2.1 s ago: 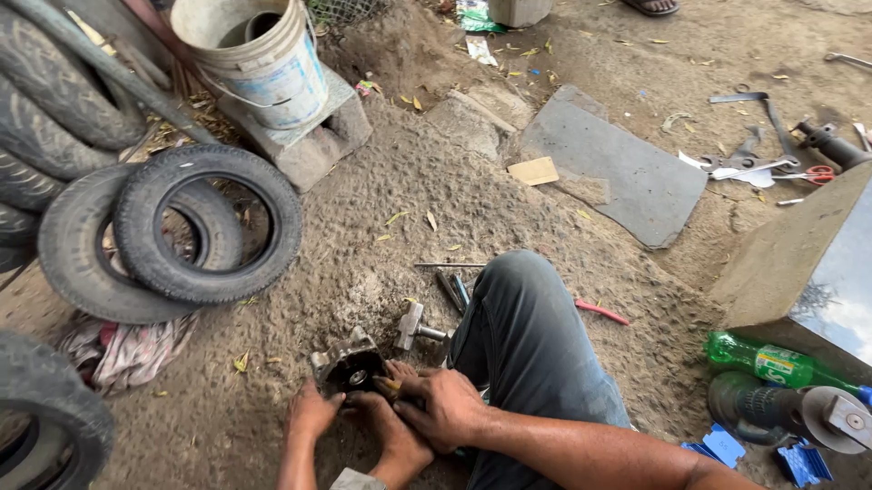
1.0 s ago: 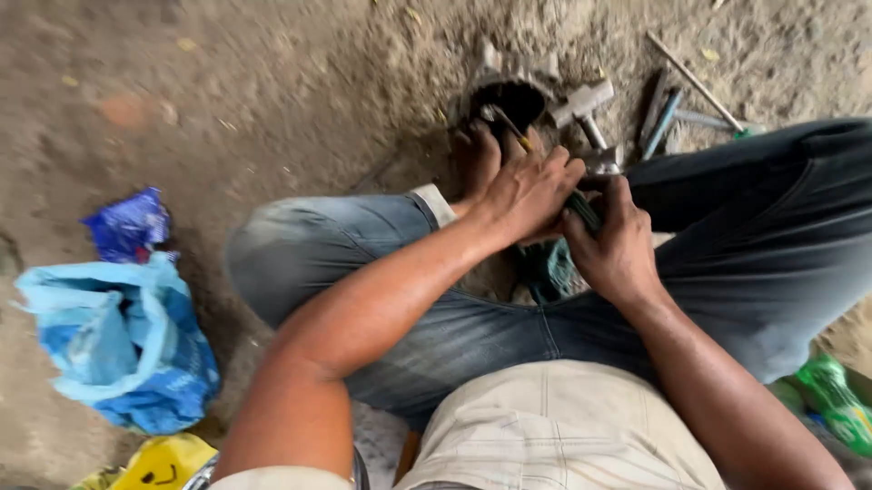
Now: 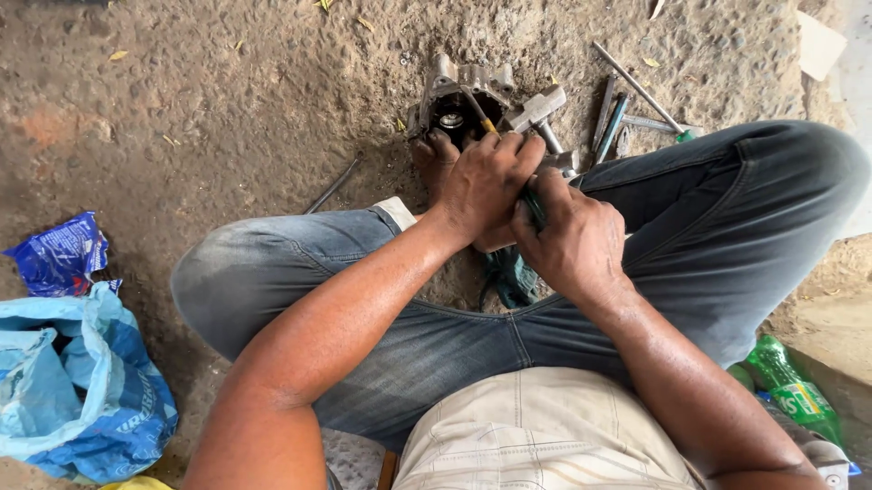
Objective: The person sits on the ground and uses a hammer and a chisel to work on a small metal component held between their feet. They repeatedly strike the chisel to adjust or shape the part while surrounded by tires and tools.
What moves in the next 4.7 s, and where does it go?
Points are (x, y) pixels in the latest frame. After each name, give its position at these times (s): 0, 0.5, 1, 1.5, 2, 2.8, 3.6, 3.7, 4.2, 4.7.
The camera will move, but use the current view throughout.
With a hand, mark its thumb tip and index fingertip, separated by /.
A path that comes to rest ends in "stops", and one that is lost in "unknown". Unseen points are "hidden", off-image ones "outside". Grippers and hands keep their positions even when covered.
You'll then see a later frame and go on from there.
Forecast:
chisel-like scraper with yellow collar and green handle: (489, 127) (493, 131) (493, 124) (503, 127) (507, 118) (517, 111) (505, 115) (510, 121) (508, 130) (506, 138)
left hand: (529, 175)/(526, 153) (526, 171)/(524, 152) (516, 166)/(521, 136) (516, 171)/(521, 139) (520, 154)/(504, 151) (516, 165)/(499, 159) (519, 166)/(515, 158) (513, 164)/(503, 156) (512, 174)/(505, 166) (507, 172)/(503, 166)
right hand: (522, 208)/(541, 195) (517, 206)/(541, 199) (513, 187)/(531, 187) (503, 204)/(526, 190) (461, 225)/(487, 222) (486, 180)/(508, 198) (520, 152)/(505, 152) (515, 153)/(504, 164) (529, 197)/(526, 176) (513, 183)/(507, 191)

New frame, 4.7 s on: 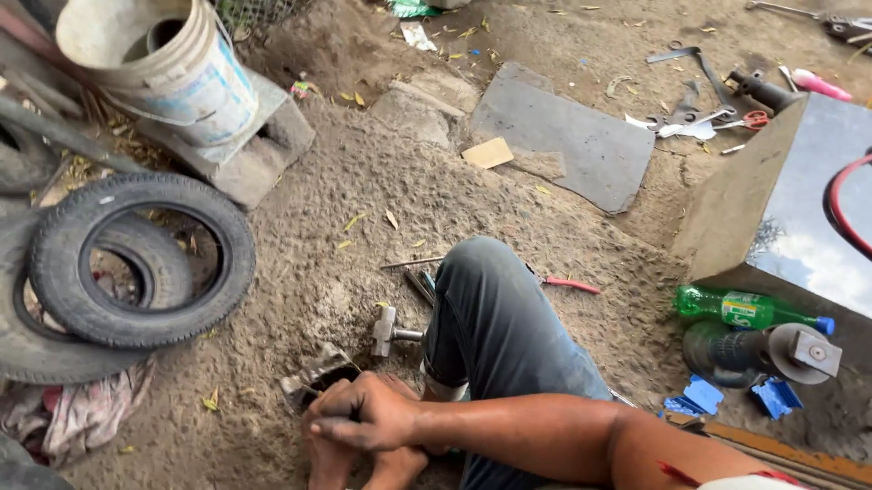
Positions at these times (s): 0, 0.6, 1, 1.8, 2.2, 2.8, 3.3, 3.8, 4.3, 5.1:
chisel-like scraper with yellow collar and green handle: (316, 393) (320, 402) (312, 392) (302, 408) (304, 411) (308, 397) (314, 399) (322, 382) (315, 410) (321, 402)
left hand: (355, 398)/(349, 397) (355, 399)/(342, 403) (351, 402)/(340, 407) (360, 408)/(342, 419) (361, 412)/(352, 422) (362, 407)/(356, 407) (367, 400)/(361, 398) (370, 406)/(366, 383) (379, 409)/(372, 400) (377, 391)/(368, 396)
right hand: (319, 427)/(332, 428) (326, 445)/(348, 440) (319, 447)/(343, 438) (313, 484)/(339, 473) (321, 470)/(344, 464) (325, 434)/(357, 433) (330, 429)/(354, 423) (375, 436)/(377, 379) (368, 433)/(356, 401) (379, 423)/(372, 399)

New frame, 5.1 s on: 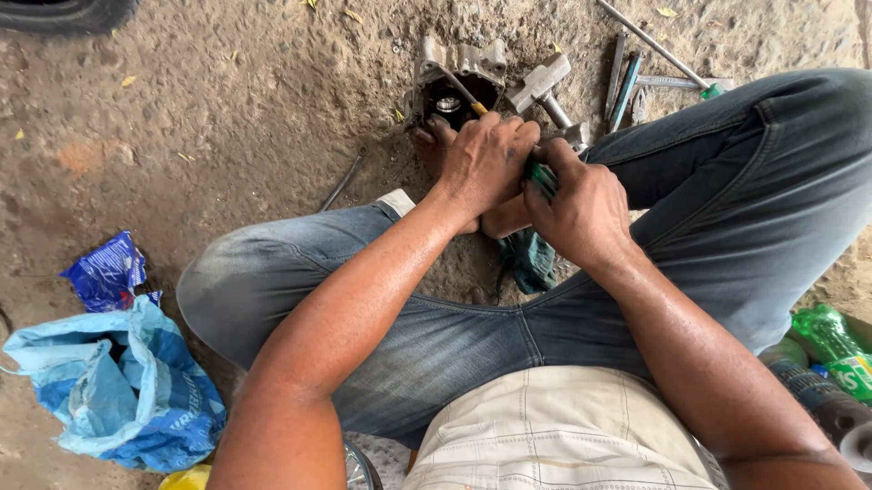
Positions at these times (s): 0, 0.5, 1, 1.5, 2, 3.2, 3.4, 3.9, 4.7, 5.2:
chisel-like scraper with yellow collar and green handle: (480, 109) (482, 108) (478, 100) (472, 119) (491, 92) (528, 103) (531, 103) (536, 102) (536, 97) (526, 112)
left hand: (530, 148)/(519, 145) (531, 141)/(519, 141) (530, 140)/(518, 141) (520, 136)/(511, 142) (510, 143)/(530, 126) (527, 138)/(531, 130) (535, 141)/(529, 136) (541, 138)/(535, 130) (528, 148)/(538, 135) (511, 176)/(532, 142)
right hand: (534, 189)/(545, 158) (534, 184)/(541, 153) (533, 186)/(541, 157) (527, 178)/(534, 134) (521, 177)/(547, 145) (534, 181)/(553, 161) (536, 184)/(546, 166) (527, 180)/(541, 160) (539, 180)/(556, 166) (535, 221)/(553, 198)

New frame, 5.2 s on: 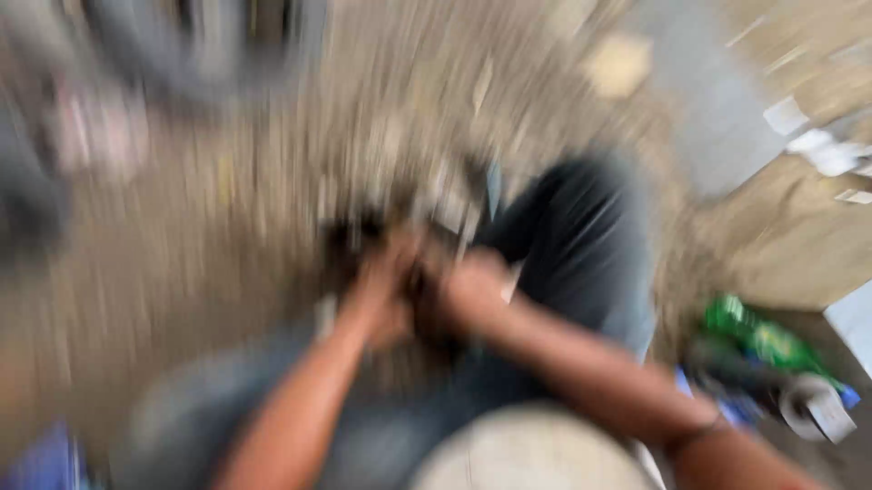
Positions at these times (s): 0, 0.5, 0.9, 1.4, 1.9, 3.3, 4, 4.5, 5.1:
chisel-like scraper with yellow collar and green handle: (397, 220) (394, 231) (383, 219) (383, 207) (383, 215) (377, 204) (384, 202) (376, 201) (373, 206)
left hand: (414, 268)/(418, 238) (428, 270)/(424, 236) (413, 255)/(413, 233) (414, 240)/(412, 227) (405, 232)/(411, 226) (431, 235)/(412, 221) (419, 224)/(407, 212) (411, 228)/(405, 204) (421, 254)/(418, 219)
right hand: (436, 298)/(443, 276) (426, 290)/(433, 258) (422, 280)/(430, 255) (421, 264)/(430, 242) (424, 257)/(428, 240) (420, 252)/(427, 241) (414, 253)/(420, 238) (415, 249)/(419, 237) (405, 256)/(410, 237)

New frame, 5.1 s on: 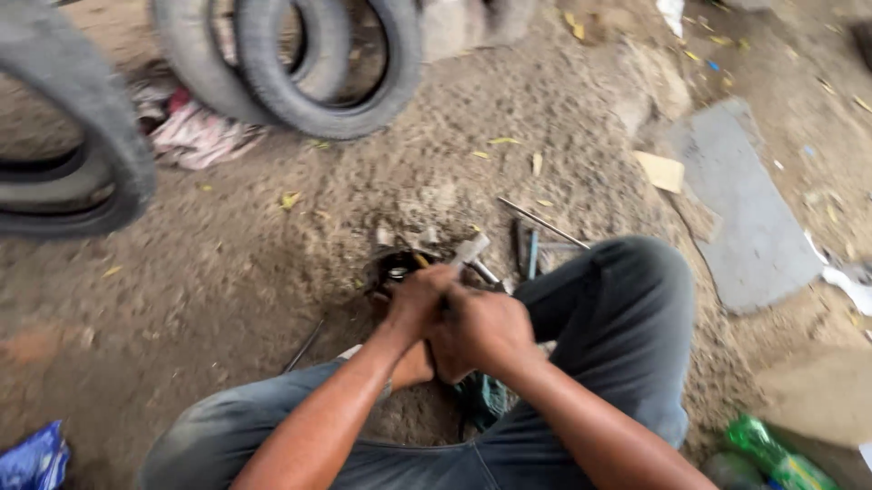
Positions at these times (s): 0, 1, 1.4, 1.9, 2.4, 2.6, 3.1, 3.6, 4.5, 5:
chisel-like scraper with yellow collar and green handle: (422, 263) (431, 257) (434, 255) (390, 251) (403, 266) (401, 252) (401, 254) (406, 259) (397, 261) (398, 267)
left hand: (456, 320)/(461, 284) (437, 285)/(452, 289) (429, 303)/(421, 305) (460, 283)/(435, 289) (454, 272)/(430, 288) (436, 260)/(423, 281) (454, 271)/(426, 284) (461, 282)/(436, 292) (454, 275)/(432, 290) (477, 307)/(447, 297)
right hand: (448, 321)/(456, 302) (414, 338)/(420, 327) (420, 352)/(422, 330) (404, 337)/(424, 332) (408, 310)/(427, 327) (401, 307)/(418, 318) (399, 301)/(411, 314) (414, 316)/(439, 329) (407, 291)/(412, 300) (424, 303)/(425, 312)

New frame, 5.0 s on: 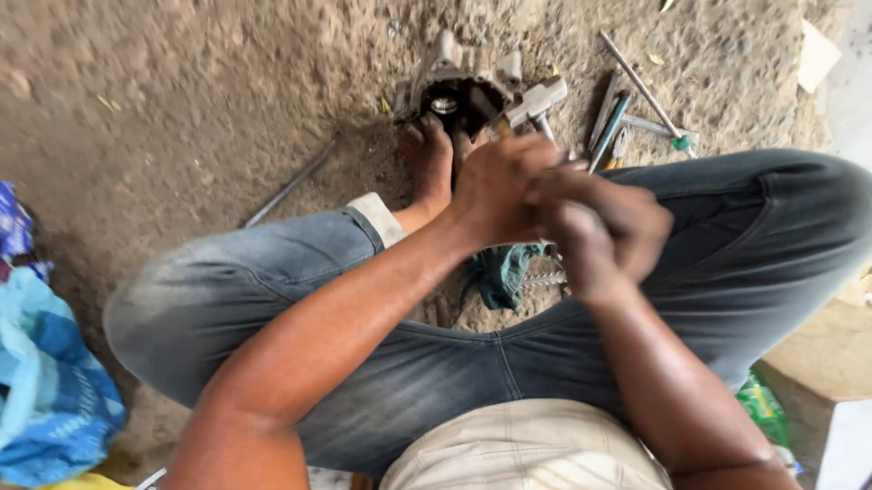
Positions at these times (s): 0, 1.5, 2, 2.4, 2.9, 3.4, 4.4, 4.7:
chisel-like scraper with yellow collar and green handle: (501, 128) (495, 105) (513, 120) (513, 119) (499, 121) (505, 125) (517, 133) (490, 120)
left hand: (571, 210)/(536, 185) (556, 132)/(532, 149) (567, 176)/(544, 179) (601, 184)/(554, 177) (565, 150)/(540, 144) (511, 142)/(491, 163) (550, 175)/(509, 184) (532, 181)/(517, 168)
right hand: (558, 207)/(540, 212) (492, 184)/(531, 212) (521, 158)/(523, 178) (572, 242)/(591, 250) (508, 192)/(521, 210) (450, 202)/(472, 194) (495, 199)/(495, 177) (509, 180)/(506, 170)

